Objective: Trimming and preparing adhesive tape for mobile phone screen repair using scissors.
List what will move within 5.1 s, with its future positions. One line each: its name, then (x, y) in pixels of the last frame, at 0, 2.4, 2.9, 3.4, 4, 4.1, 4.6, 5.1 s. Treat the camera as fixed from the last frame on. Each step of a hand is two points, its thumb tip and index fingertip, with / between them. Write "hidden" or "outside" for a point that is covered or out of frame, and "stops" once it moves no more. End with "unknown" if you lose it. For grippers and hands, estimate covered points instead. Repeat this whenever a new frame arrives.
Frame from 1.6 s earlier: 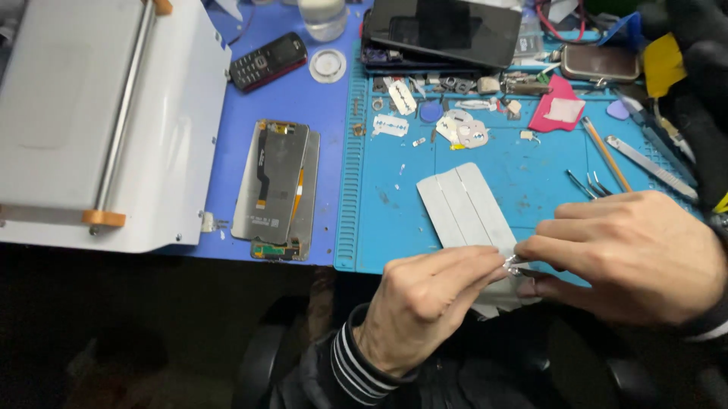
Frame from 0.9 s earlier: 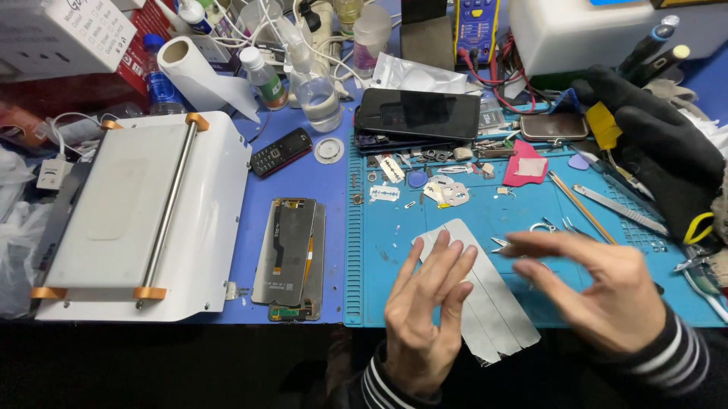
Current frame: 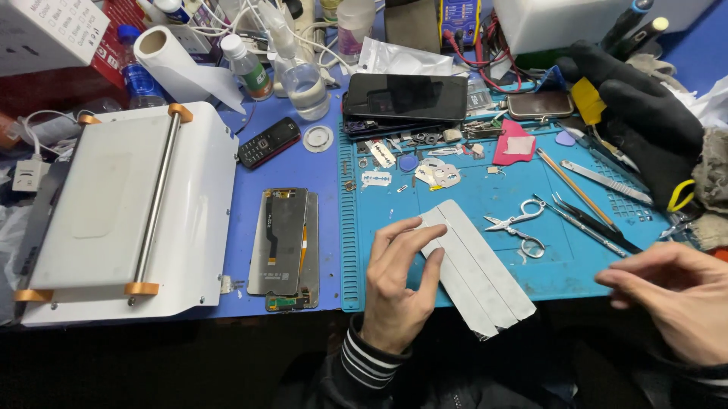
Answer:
phone screen panel covered in white tape strips: (472, 270) (483, 269) (473, 272) (465, 249) (492, 290) (493, 301) (463, 223) (425, 211)
left hand: (437, 248)/(442, 231) (431, 239)/(422, 207) (428, 240)/(426, 213) (464, 301)/(452, 336) (467, 350)/(432, 374) (452, 346)/(413, 373) (391, 247)/(336, 195) (437, 203)/(425, 182)

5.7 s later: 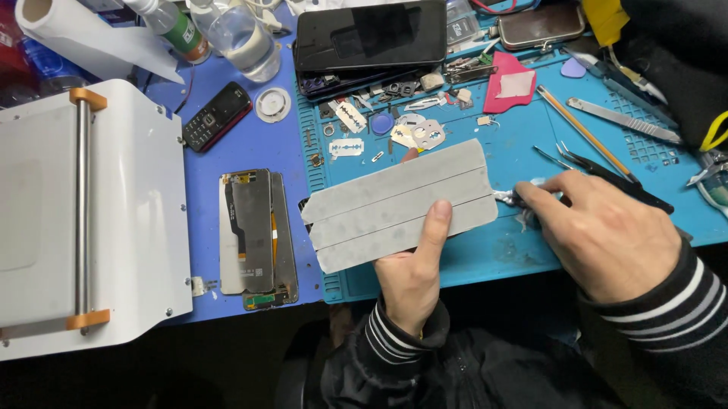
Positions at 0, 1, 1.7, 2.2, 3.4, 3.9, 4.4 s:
phone screen panel covered in white tape strips: (399, 206) (415, 222) (421, 224) (424, 221) (435, 227) (433, 236) (433, 236)
small silver scissors: (514, 199) (528, 195) (537, 196) (543, 196) (564, 188) (537, 227) (493, 283)
left hand: (444, 203)/(409, 160) (465, 225)/(445, 183) (468, 228)/(455, 187) (470, 229)/(456, 181) (479, 267)/(483, 219) unknown
right hand: (554, 213)/(522, 186) (511, 231)/(530, 195) (522, 233)/(536, 191) (538, 232)/(543, 194) (557, 219)/(549, 175) (542, 252)/(529, 211) (531, 290)/(485, 261)

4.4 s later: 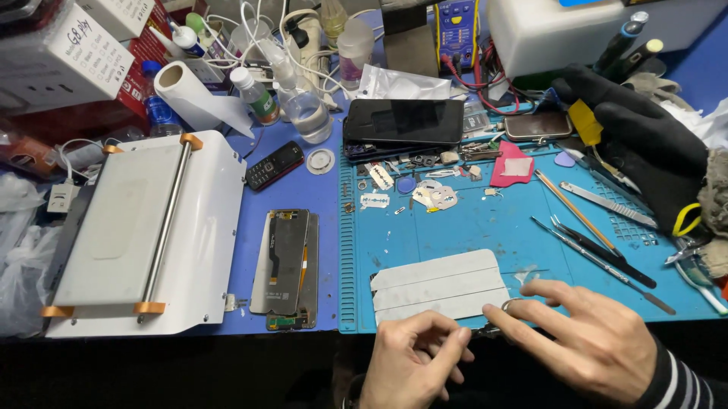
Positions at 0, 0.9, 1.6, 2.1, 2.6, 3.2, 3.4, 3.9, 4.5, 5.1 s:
phone screen panel covered in white tape strips: (439, 289) (439, 289) (439, 289) (439, 289) (439, 289) (439, 289) (439, 289) (439, 289) (439, 289) (455, 301)
small silver scissors: (496, 323) (541, 260) (511, 292) (509, 307) (579, 222) (668, 222) (655, 227) stops
left hand: (467, 330)/(464, 344) (442, 327)/(440, 333) (483, 286)/(484, 288) (467, 299)/(465, 308) (435, 355)/(433, 377) outside (473, 378)/(454, 388) outside/(389, 406) (432, 330)/(428, 307) (436, 340)/(393, 258)
right hand: (528, 332)/(490, 306) (527, 274)/(553, 249) (527, 293)/(513, 272) (542, 311)/(515, 284) (586, 232)/(594, 203) (680, 243)/(667, 198) (657, 229)/(670, 196) (629, 232)/(637, 213) (711, 246)/(707, 232) (602, 199)/(601, 186)

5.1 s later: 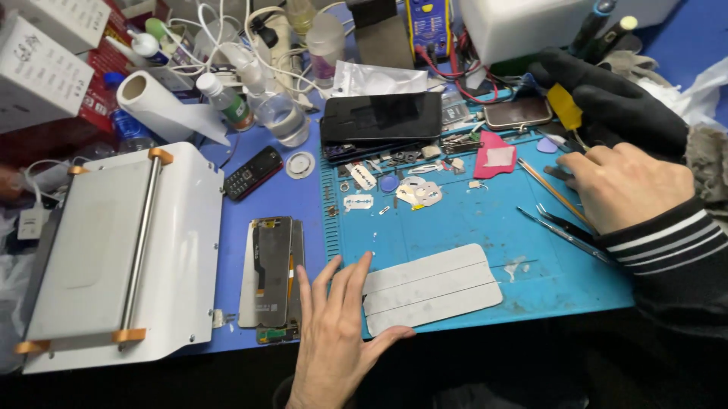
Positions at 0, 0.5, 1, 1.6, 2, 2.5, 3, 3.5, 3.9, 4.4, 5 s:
phone screen panel covered in white tape strips: (432, 290) (427, 292) (416, 298) (418, 254) (417, 255) (402, 253) (426, 294) stops
flat-handled metal scalpel: (573, 167) (574, 169) (578, 228) (540, 223) (507, 211) (474, 231) (410, 207) (407, 212) (408, 211) (409, 214) (409, 222)
left hand: (414, 329)/(366, 252) (411, 332)/(373, 263) (381, 299)/(326, 256) (407, 242)/(382, 227) (399, 239)/(377, 224) (399, 212)/(373, 188) (422, 235)/(411, 213) (418, 232)/(410, 216) (417, 232)/(410, 217) (419, 233)/(411, 217) (417, 232)/(414, 224)
right hand: (568, 179)/(567, 167) (622, 186)/(616, 179) (591, 222)/(586, 215) (573, 244)/(550, 252) (534, 234)/(526, 213) (511, 235)/(499, 234) (471, 203)/(463, 206) (469, 211)/(464, 212) (468, 211)/(462, 210) (470, 215)/(464, 212) (471, 229)/(462, 227)

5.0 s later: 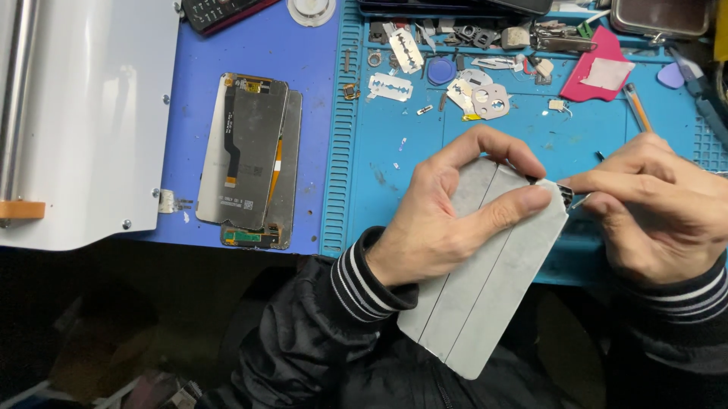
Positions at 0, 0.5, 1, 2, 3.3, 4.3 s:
flat-handled metal scalpel: (584, 200) (602, 196) (584, 201) (595, 202) (612, 189) (576, 206)
left hand: (542, 194)/(532, 171) (535, 185)/(520, 168) (545, 192)/(530, 173) (541, 188)/(526, 172) (526, 173)/(522, 142) (537, 191)/(526, 178)
right hand: (589, 190)/(569, 177) (618, 189)/(592, 179) (595, 188)/(581, 183) (609, 194)/(586, 181) (625, 181)/(594, 180) (585, 196)/(567, 192)

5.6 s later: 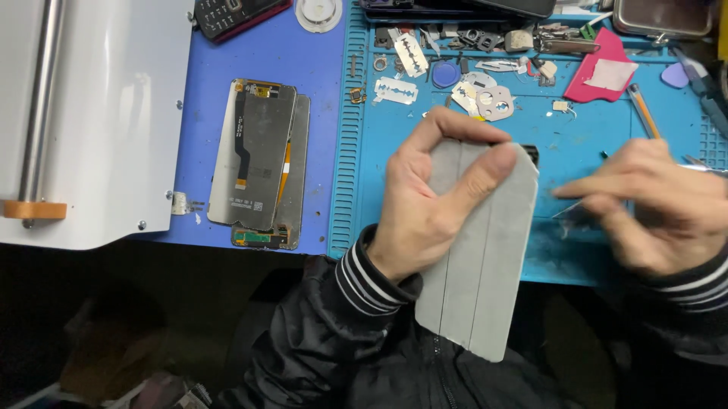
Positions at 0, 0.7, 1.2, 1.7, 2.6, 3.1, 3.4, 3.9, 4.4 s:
phone screen panel covered in white tape strips: (478, 248) (488, 258) (486, 263) (487, 266) (483, 251) (485, 250) (483, 247) (479, 244) (481, 251)
flat-handled metal scalpel: (572, 207) (576, 199) (582, 200) (575, 204) (572, 197) (575, 192) (565, 193) (579, 194) (558, 206)
left hand: (513, 159)/(504, 147) (538, 176)/(527, 165) (539, 179)/(530, 170) (540, 183)/(531, 174) (526, 166)/(517, 160) (530, 169)/(520, 159) (528, 168)/(517, 160) (518, 159)/(509, 151) (523, 164)/(514, 158)
right hand: (583, 192)/(567, 191) (584, 189)/(569, 191) (592, 192)/(572, 189) (582, 193)/(570, 195) (581, 185)/(564, 183) (585, 180)/(568, 173) (575, 178)/(560, 173) (585, 179)/(568, 181) (565, 195)/(552, 193)

